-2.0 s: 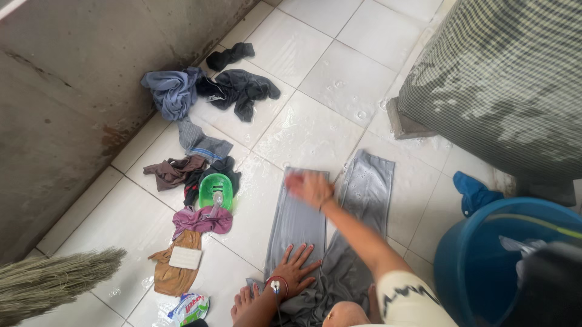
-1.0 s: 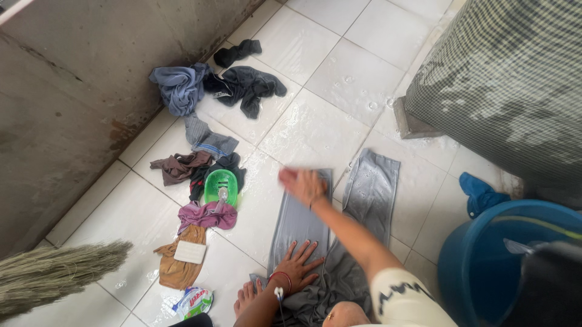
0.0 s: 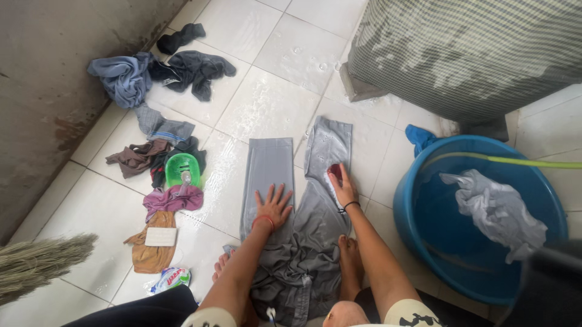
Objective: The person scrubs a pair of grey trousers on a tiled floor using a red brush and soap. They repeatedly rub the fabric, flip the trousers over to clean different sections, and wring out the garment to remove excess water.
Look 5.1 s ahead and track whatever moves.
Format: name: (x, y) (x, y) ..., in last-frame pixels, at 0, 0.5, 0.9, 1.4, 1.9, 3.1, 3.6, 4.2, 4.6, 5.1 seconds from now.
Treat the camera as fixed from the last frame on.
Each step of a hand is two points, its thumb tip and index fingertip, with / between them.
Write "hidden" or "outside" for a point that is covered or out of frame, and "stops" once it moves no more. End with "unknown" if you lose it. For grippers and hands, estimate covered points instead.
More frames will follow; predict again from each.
grey trousers: (296, 232) (293, 243) (286, 241) (282, 242) (285, 239) (283, 241) (282, 238) stops
red scrubbing brush: (336, 177) (332, 174) (332, 173) (312, 173) (298, 180) (307, 222) (299, 224) (292, 221) (283, 186) (294, 141)
left hand: (289, 209)/(290, 193) (263, 196)/(265, 178) (311, 229)/(315, 211) (306, 268)/(312, 254) (310, 266)/(315, 252) (317, 258)/(319, 249) (316, 263)/(322, 252) stops
right hand: (331, 173)/(343, 162) (327, 174)/(340, 161) (324, 174)/(338, 160) (306, 183)/(312, 172) (293, 191)/(289, 177) (300, 231)/(295, 209) (293, 230)/(286, 213) (285, 228)/(278, 208) (278, 194)/(275, 175) (288, 139)/(296, 128)

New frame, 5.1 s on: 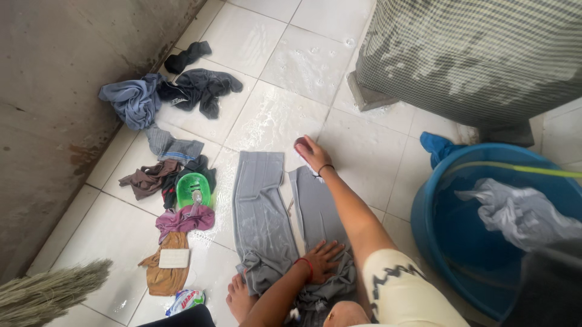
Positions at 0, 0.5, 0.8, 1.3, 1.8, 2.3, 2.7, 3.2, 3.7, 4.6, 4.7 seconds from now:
grey trousers: (293, 250) (304, 259) (298, 258) stops
red scrubbing brush: (305, 151) (331, 209) (339, 213) (340, 213) (331, 206) (319, 191) (325, 184) (313, 207) (324, 186) (314, 207) (326, 179)
left hand: (332, 276)/(339, 264) (304, 224)/(313, 209) (319, 253)/(324, 237) (300, 211)/(299, 203) (300, 225)/(308, 212) (295, 231)/(305, 219) (305, 230)/(308, 217) (306, 229)/(311, 216) (304, 233)/(311, 220) stops
right hand: (298, 150)/(306, 137) (329, 219)/(331, 198) (337, 225)/(335, 206) (334, 225)/(336, 203) (323, 219)/(325, 199) (312, 206)/(309, 187) (320, 196)/(317, 177) (313, 216)/(306, 199) (321, 201)/(314, 185) (311, 214)/(303, 201) (319, 195)/(314, 180)

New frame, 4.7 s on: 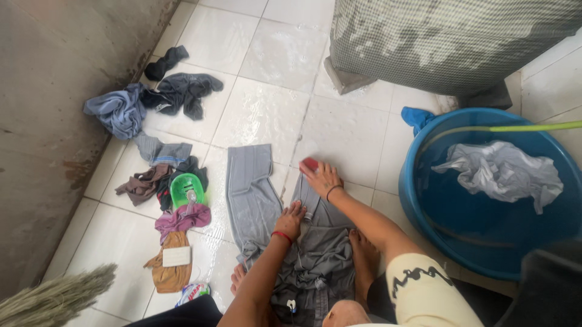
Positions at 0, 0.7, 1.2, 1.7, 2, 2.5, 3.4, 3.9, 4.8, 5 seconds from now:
red scrubbing brush: (310, 166) (308, 161) (305, 176) (301, 185) (306, 172) (312, 169) (304, 188) (300, 200) (306, 190) (306, 171)
left hand: (297, 221)/(305, 207) (296, 221)/(304, 207) (297, 219)/(305, 206) (296, 219)/(304, 206) (297, 220)/(304, 207) (300, 205)/(298, 203) (290, 208)/(292, 203) (297, 221)/(299, 207) (302, 225)/(300, 219) (302, 223)/(301, 217)
right hand: (306, 182)/(300, 169) (306, 179)/(298, 164) (307, 174)/(301, 160) (306, 188)/(295, 177) (305, 182)/(298, 168) (305, 178)/(305, 158) (303, 203)/(296, 185) (302, 210)/(292, 196) (304, 197)/(294, 184) (304, 189)/(296, 174)

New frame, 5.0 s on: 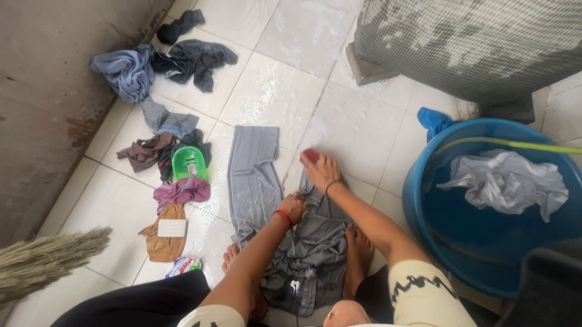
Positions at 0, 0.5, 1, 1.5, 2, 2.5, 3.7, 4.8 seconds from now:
grey trousers: (291, 225) (291, 225) (297, 224) (300, 237) (298, 227) (298, 221) (298, 222) (304, 238)
red scrubbing brush: (311, 158) (305, 182) (313, 182) (329, 150) (337, 180) (341, 183) (338, 177) (337, 177)
left hand: (299, 209)/(299, 204) (301, 212)/(303, 200) (264, 147)/(263, 141) (264, 143)/(256, 144) (315, 218)/(315, 202) (310, 204)/(306, 199) (318, 227)/(326, 214) (346, 209)/(350, 207)
right hand: (307, 176)/(300, 159) (302, 192)/(294, 178) (306, 191)/(306, 171) (322, 159)/(330, 138) (327, 188)/(340, 165) (324, 196)/(324, 192) (333, 187)/(340, 167) (329, 193)/(335, 173)

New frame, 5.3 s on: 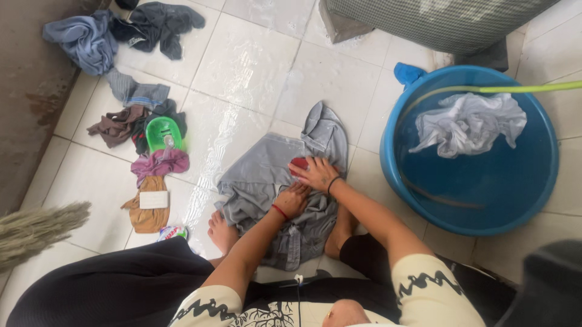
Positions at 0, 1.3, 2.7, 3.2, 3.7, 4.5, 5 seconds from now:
red scrubbing brush: (300, 166) (304, 142) (305, 122) (300, 158) (301, 127) (361, 136) (349, 146)
left hand: (305, 201)/(308, 187) (297, 177)/(303, 164) (299, 184)/(306, 171) (300, 183)/(303, 173) (300, 182)/(304, 168) (303, 180)/(306, 168) (328, 168)/(326, 155)
right hand: (300, 178)/(289, 163) (301, 154)/(300, 139) (302, 138)/(295, 124) (298, 164)/(289, 147) (297, 144)/(291, 128) (346, 138)/(359, 121) (338, 152)/(350, 132)

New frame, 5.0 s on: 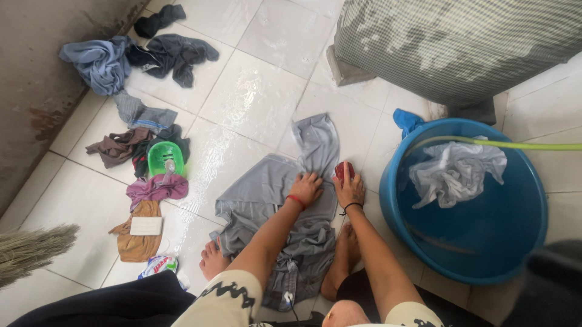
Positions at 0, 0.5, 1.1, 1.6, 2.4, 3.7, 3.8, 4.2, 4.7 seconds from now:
grey trousers: (282, 218) (279, 226) (273, 229) (275, 232) (277, 228) (277, 227) (279, 230) (277, 236) (279, 236)
red scrubbing brush: (344, 174) (329, 155) (283, 168) (302, 149) (318, 143) (323, 145) (324, 150) (334, 153) (334, 153)
left hand: (322, 194)/(322, 181) (295, 178)/(302, 165) (285, 195)/(287, 182) (285, 195)/(290, 181) (286, 193)/(291, 178) (286, 194)/(292, 180) (288, 193)/(291, 181) (285, 234)/(279, 208) (286, 220)/(278, 204)
right hand: (334, 178)/(346, 161) (319, 161)/(331, 145) (285, 163)/(296, 149) (302, 152)/(305, 142) (303, 158)/(303, 145) (314, 156)/(315, 139) (310, 159)/(309, 143) (295, 223)/(294, 208) (291, 208)/(291, 189)

